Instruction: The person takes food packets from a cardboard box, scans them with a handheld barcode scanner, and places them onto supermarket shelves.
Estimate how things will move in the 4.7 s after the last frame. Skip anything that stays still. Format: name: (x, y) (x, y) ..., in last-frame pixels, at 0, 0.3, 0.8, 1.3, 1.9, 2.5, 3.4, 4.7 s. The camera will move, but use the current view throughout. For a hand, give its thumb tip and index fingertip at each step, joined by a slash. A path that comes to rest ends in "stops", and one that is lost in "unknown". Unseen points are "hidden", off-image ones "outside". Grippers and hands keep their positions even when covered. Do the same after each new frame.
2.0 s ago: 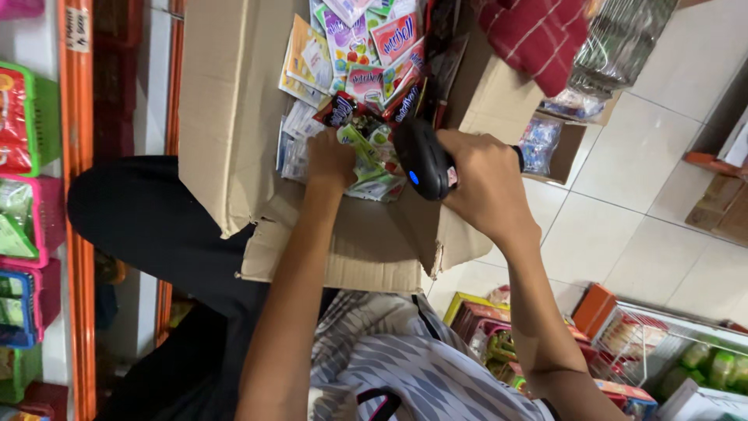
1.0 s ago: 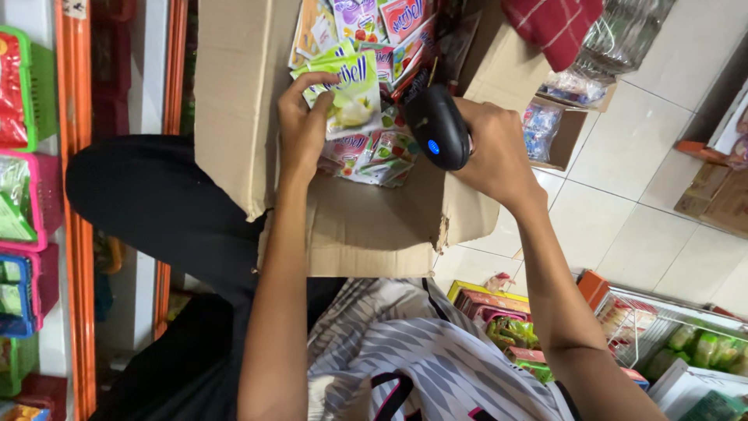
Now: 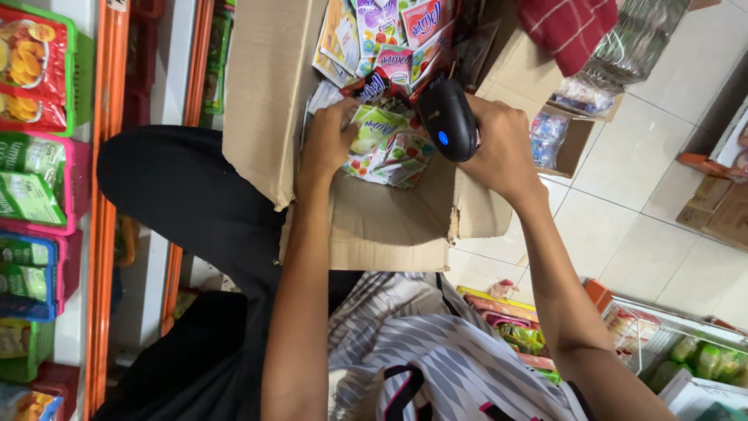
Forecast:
black handheld barcode scanner: (448, 119) (447, 119) (444, 115) (445, 114) (444, 114) (357, 260) (136, 343) (131, 354)
lime-green Nutrijell packets: (374, 129) (370, 118) (359, 143) (371, 119) (368, 157) (292, 371) outside outside
left hand: (360, 124)/(363, 93) (352, 96)/(353, 77) (347, 122)/(340, 111) (362, 129)/(359, 113) (359, 161)/(353, 143) (265, 415)/(253, 407) outside outside
right hand: (442, 132)/(451, 115) (433, 132)/(448, 115) (445, 130)/(448, 108) (440, 130)/(446, 109) (431, 133)/(443, 106) (345, 316)/(340, 270) (145, 374)/(137, 353) (126, 387)/(136, 377)

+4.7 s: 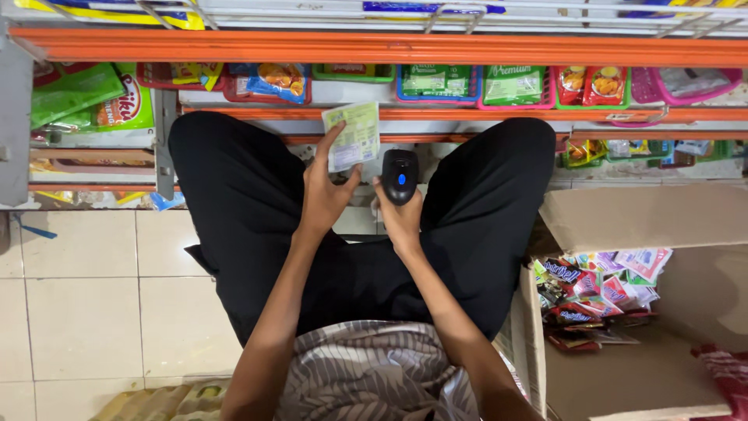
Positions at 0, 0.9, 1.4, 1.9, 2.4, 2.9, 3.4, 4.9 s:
black handheld barcode scanner: (400, 177) (413, 175) (422, 176) (419, 175) (421, 176) (422, 175) (422, 172) (500, 206)
lime-green Nutrijell packets: (352, 137) (370, 165) (361, 166) (353, 165) (356, 164) (371, 161) (374, 184) (428, 153)
left hand: (360, 167)/(338, 124) (359, 189)/(360, 140) (351, 175)/(348, 136) (351, 175)/(351, 146) (353, 169)/(347, 148) (363, 173)/(351, 149) (368, 182)/(353, 148) (398, 120)/(403, 111)
right hand: (373, 181)/(373, 183) (388, 174)/(408, 164) (399, 173)/(418, 168) (394, 176)/(407, 173) (396, 175)/(406, 178) (395, 179)/(405, 170) (388, 182)/(395, 182) (424, 212)/(442, 189)

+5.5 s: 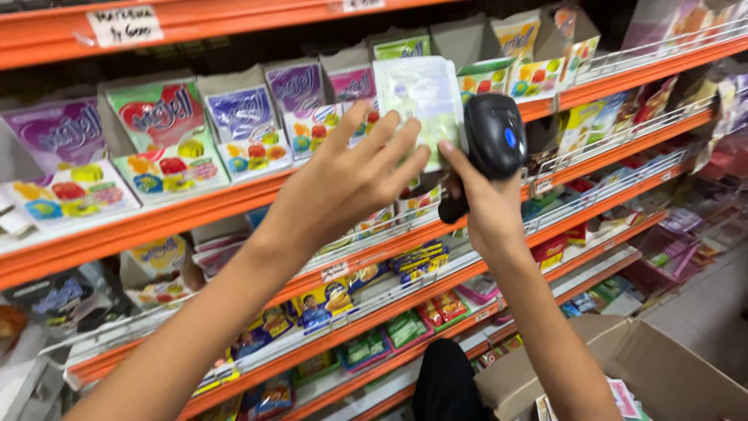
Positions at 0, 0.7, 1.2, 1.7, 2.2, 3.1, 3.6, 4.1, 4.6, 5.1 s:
black handheld barcode scanner: (494, 137) (481, 97) (449, 138) (452, 142) (450, 146) outside outside outside outside outside
lime-green Nutrijell packets: (421, 111) (433, 58) (421, 54) (407, 52) (406, 48) hidden hidden hidden hidden hidden
lime-green Nutrijell packets: hidden hidden hidden hidden hidden outside outside outside outside (555, 388)
left hand: (387, 167)/(413, 140) (419, 47)/(422, 25) (408, 61)/(401, 3) (461, 71)/(429, 84) (463, 71)/(443, 70) outside/(517, 412) outside outside outside (543, 389)/(555, 369)
right hand: (446, 149)/(460, 147) (451, 97)/(454, 101) (429, 138)/(443, 128) (432, 142)/(442, 132) (433, 154)/(442, 132) outside outside outside outside outside

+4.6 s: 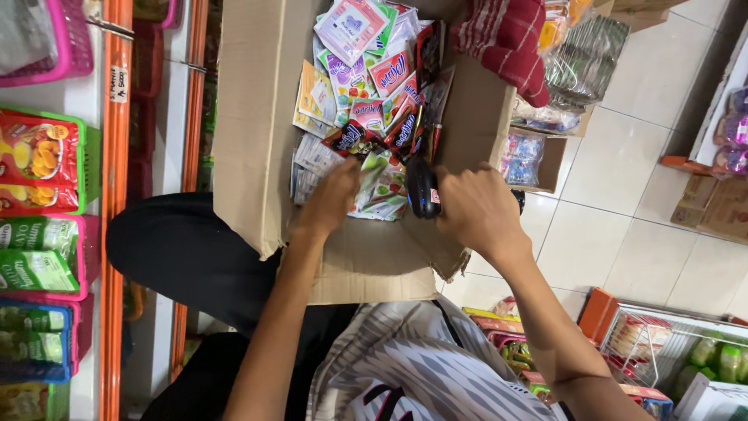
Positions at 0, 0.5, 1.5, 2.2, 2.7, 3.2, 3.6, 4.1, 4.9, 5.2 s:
black handheld barcode scanner: (423, 188) (422, 184) (420, 199) outside outside outside outside outside outside outside
lime-green Nutrijell packets: (367, 178) (341, 134) (355, 231) outside outside outside outside outside outside outside
left hand: (355, 186)/(365, 179) (328, 145)/(328, 110) (320, 240)/(328, 224) outside outside outside outside outside outside outside
right hand: (451, 210)/(450, 184) (450, 206)/(449, 180) (434, 226)/(429, 205) outside outside outside outside outside outside outside

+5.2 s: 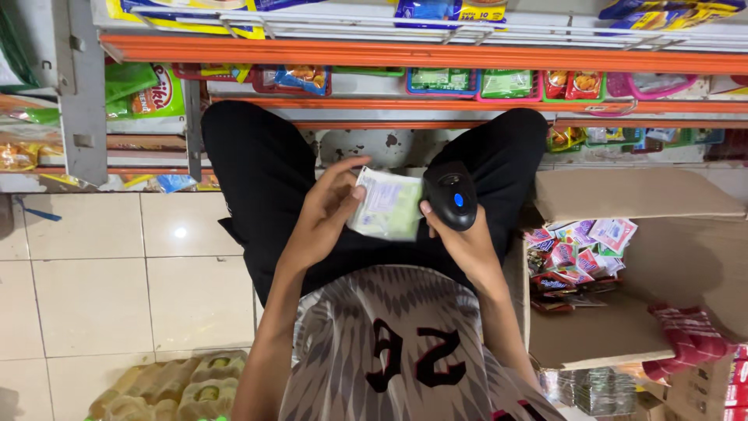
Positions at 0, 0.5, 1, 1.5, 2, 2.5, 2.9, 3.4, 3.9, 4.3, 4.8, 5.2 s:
black handheld barcode scanner: (450, 195) (451, 198) (465, 189) (633, 199) outside hidden hidden hidden hidden outside (685, 297) (617, 317)
lime-green Nutrijell packets: (387, 205) (391, 207) (402, 209) (542, 171) hidden hidden hidden hidden hidden hidden hidden hidden
left hand: (365, 192)/(370, 161) (367, 187)/(356, 142) (376, 181)/(376, 133) (529, 101)/(501, 44) unknown
right hand: (421, 207)/(427, 216) (422, 208)/(427, 206) (417, 211)/(436, 198) (510, 199)/(574, 194) outside unknown

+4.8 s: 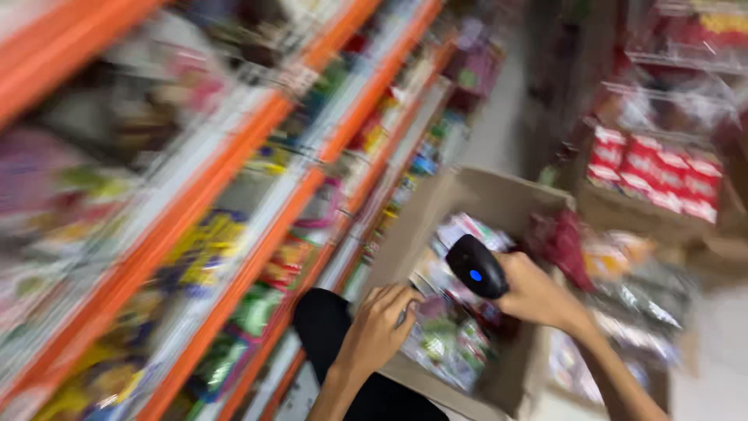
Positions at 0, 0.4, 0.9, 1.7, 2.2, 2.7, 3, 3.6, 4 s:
black handheld barcode scanner: (477, 267) (494, 297) (501, 308) (431, 335) outside (282, 392) (289, 374) outside outside
lime-green Nutrijell packet: hidden (422, 307) (435, 309) (383, 366) outside outside outside outside outside
left hand: (409, 307)/(413, 300) (454, 340)/(451, 326) (435, 325)/(431, 316) (379, 383)/(370, 367) outside outside outside/(247, 420) outside outside
right hand: (485, 298)/(484, 282) (500, 311)/(499, 286) (503, 316)/(510, 304) (414, 371)/(411, 347) outside outside/(278, 413) (283, 407)/(283, 398) outside outside

